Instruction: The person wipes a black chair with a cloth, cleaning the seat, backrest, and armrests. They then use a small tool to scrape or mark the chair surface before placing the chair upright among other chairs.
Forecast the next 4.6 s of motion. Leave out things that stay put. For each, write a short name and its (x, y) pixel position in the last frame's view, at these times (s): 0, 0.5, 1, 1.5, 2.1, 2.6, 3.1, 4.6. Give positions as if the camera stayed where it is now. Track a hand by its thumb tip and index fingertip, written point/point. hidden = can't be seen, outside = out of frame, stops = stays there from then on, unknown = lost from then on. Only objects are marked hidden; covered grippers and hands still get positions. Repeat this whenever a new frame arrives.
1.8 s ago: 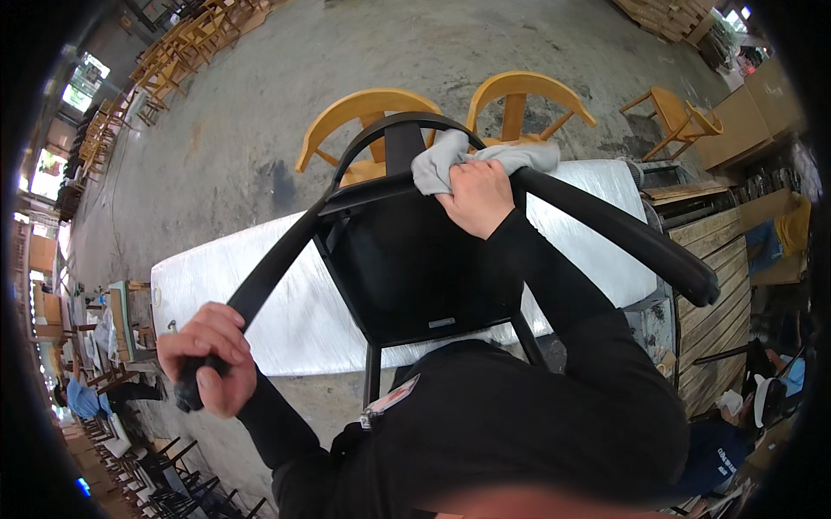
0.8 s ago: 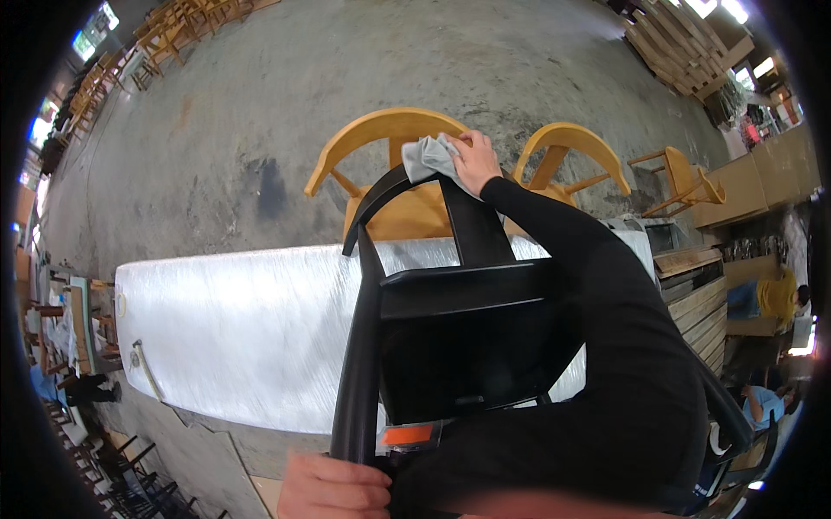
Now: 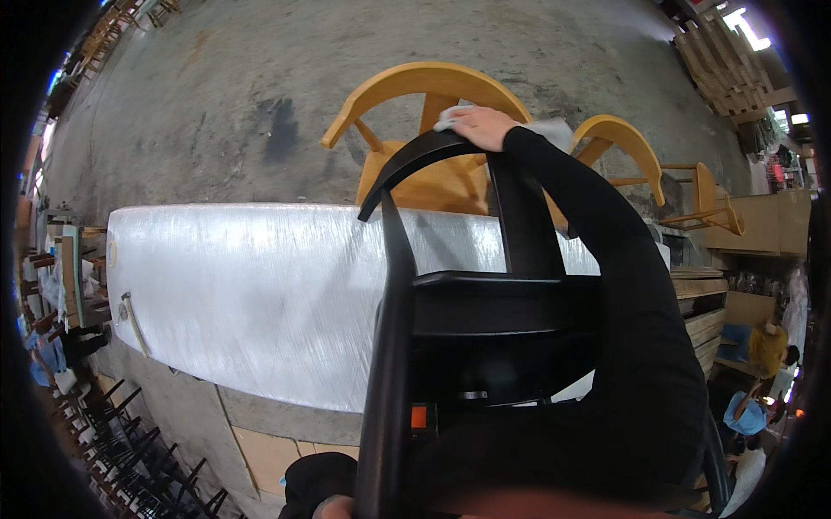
black wooden chair: (493, 350) (476, 333) (526, 342) (520, 333) (497, 345) (512, 345) (539, 397) (528, 473)
grey cloth: (487, 123) (374, 184) (523, 137) (570, 204) (439, 133) (506, 220) (500, 194) (601, 306)
right hand: (452, 128)/(448, 125) (355, 223)/(362, 211) (513, 139)/(509, 131) (566, 168)/(555, 181) (428, 162)/(417, 148) (532, 252)/(494, 232) (475, 212)/(459, 203) (571, 346)/(570, 330)

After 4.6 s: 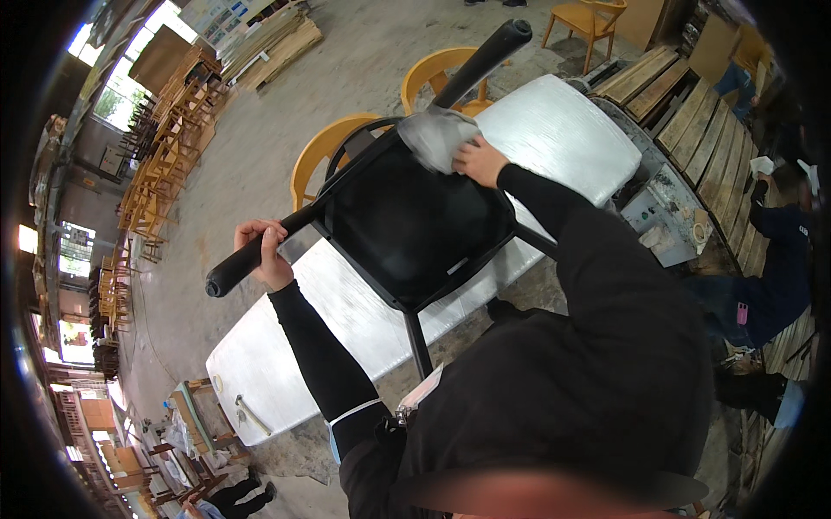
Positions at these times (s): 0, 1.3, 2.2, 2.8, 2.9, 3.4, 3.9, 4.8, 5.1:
black wooden chair: (409, 221) (409, 223) (406, 226) (413, 215) (420, 214) (412, 217) (415, 215) (569, 113) (576, 117)
grey cloth: (438, 136) (415, 197) (411, 208) (540, 244) (549, 248) (530, 278) (519, 266) (644, 185) (647, 179)
left hand: (271, 228)/(265, 226) (265, 231)/(259, 227) (268, 231)/(264, 226) (255, 223)/(250, 223) (253, 222)/(249, 226) (236, 227)/(240, 232) (237, 231)/(243, 235) (540, 21)/(537, 32) (546, 42)/(543, 54)
right hand: (459, 171)/(445, 165) (426, 221)/(416, 213) (427, 229)/(410, 226) (505, 236)/(525, 226) (525, 250)/(550, 243) (510, 263)/(512, 265) (509, 257)/(511, 258) (637, 177)/(636, 183) (639, 172)/(639, 178)

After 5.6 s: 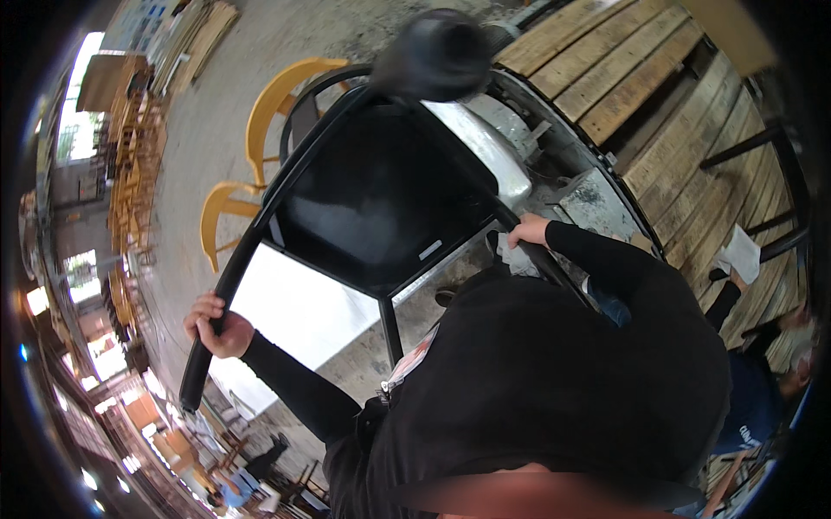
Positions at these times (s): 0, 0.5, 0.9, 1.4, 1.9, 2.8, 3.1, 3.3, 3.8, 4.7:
black wooden chair: (377, 197) (386, 174) (359, 212) stops
grey cloth: (519, 257) (497, 302) (470, 350) (355, 374) (278, 393) (245, 387) stops
left hand: (196, 318)/(204, 315) (236, 319)/(236, 308) outside outside (376, 509)/(378, 501) (353, 516)/(354, 512) (359, 508)/(363, 507) (360, 505)/(366, 502) outside outside
right hand: (507, 243)/(514, 240) (515, 224)/(521, 195) (382, 386)/(373, 368) (334, 405)/(331, 392) (256, 416)/(259, 409) (305, 425)/(307, 420) (291, 458)/(290, 454) (298, 493)/(298, 490) (328, 516)/(329, 511) (340, 515)/(336, 511)

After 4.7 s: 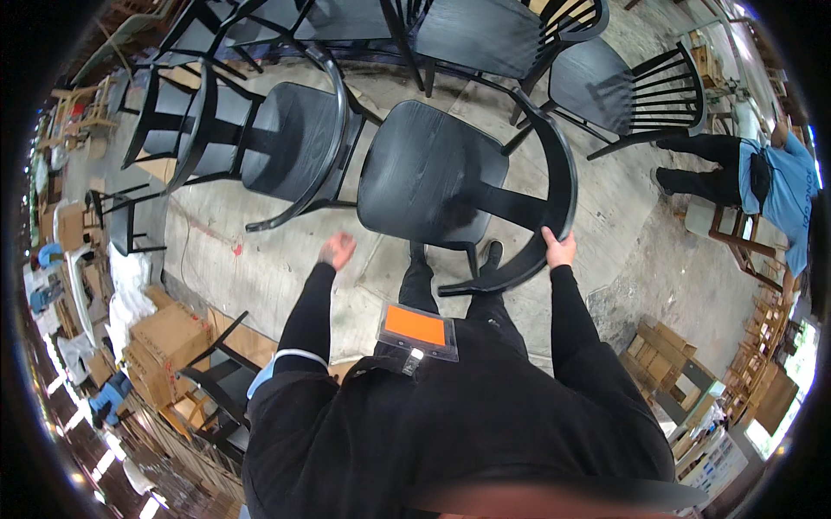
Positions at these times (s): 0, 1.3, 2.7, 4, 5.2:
black wooden chair: (435, 175) (473, 202) (589, 510) outside outside
left hand: (360, 243)/(353, 241) (456, 112)/(458, 116) outside outside outside
right hand: (544, 225)/(557, 222) (604, 260)/(611, 270) (595, 504)/(608, 480) outside outside

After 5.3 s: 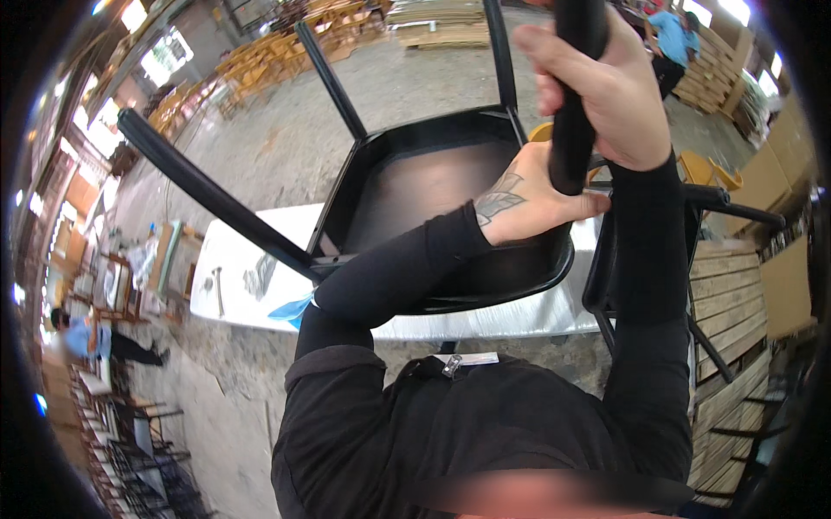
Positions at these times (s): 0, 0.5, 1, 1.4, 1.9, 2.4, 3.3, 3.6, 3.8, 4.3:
black wooden chair: (435, 208) (540, 240) (560, 213) (573, 245) (538, 274) (505, 304) (495, 257) (489, 253) (485, 257) (465, 257)
left hand: (591, 201)/(573, 172) (161, 149)/(166, 147) (257, 80)/(244, 78) (282, 275)/(268, 286) (331, 389)/(328, 388) (348, 405)/(342, 389) (389, 381)/(373, 363) (358, 392)/(362, 378) (381, 400)/(370, 380) (396, 409)/(385, 381)
right hand: (517, 21)/(533, 3) (647, 74)/(652, 70) (657, 111)/(664, 98) (633, 264)/(650, 268) (607, 352)/(613, 350) (556, 397)/(563, 391) (550, 357)/(557, 350) outside outside (375, 493)/(382, 478)

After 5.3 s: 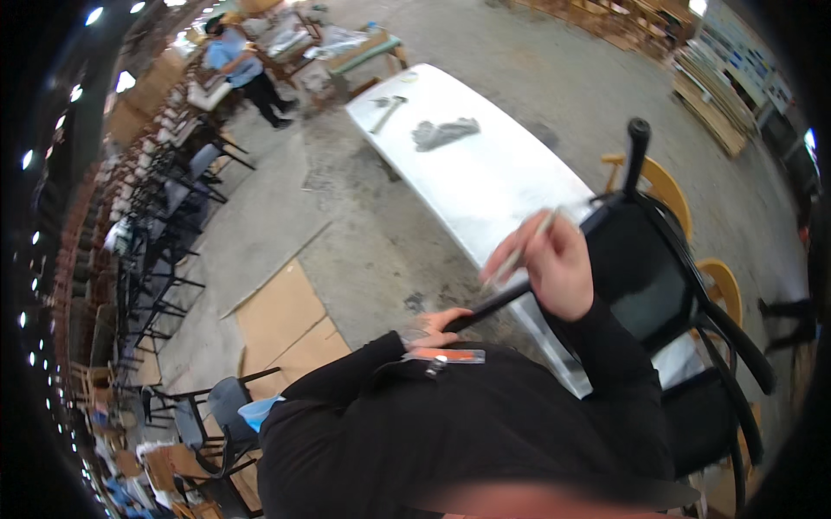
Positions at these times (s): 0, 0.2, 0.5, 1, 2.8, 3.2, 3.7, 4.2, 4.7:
black wooden chair: (630, 279) (629, 287) (612, 276) (611, 278) (620, 281) (623, 281) (615, 285) (618, 288) (623, 289)
small metal hex key: (522, 249) (603, 226) (638, 225) (614, 207) (537, 285) (605, 244) (655, 216) (645, 214) (706, 300)
left hand: (457, 339)/(470, 311) (453, 341)/(465, 315) (452, 341)/(462, 314) (454, 339)/(459, 314) (452, 342)/(456, 320) (452, 337)/(458, 314) (449, 337)/(455, 315) (442, 334)/(450, 312) (439, 333)/(446, 310)
right hand: (532, 245)/(518, 256) (603, 218)/(594, 220) (638, 220)/(636, 217) (607, 206)/(609, 203) (539, 283)/(540, 282) (599, 238)/(596, 239) (652, 208)/(653, 208) (647, 210)/(648, 208) (708, 287)/(711, 287)

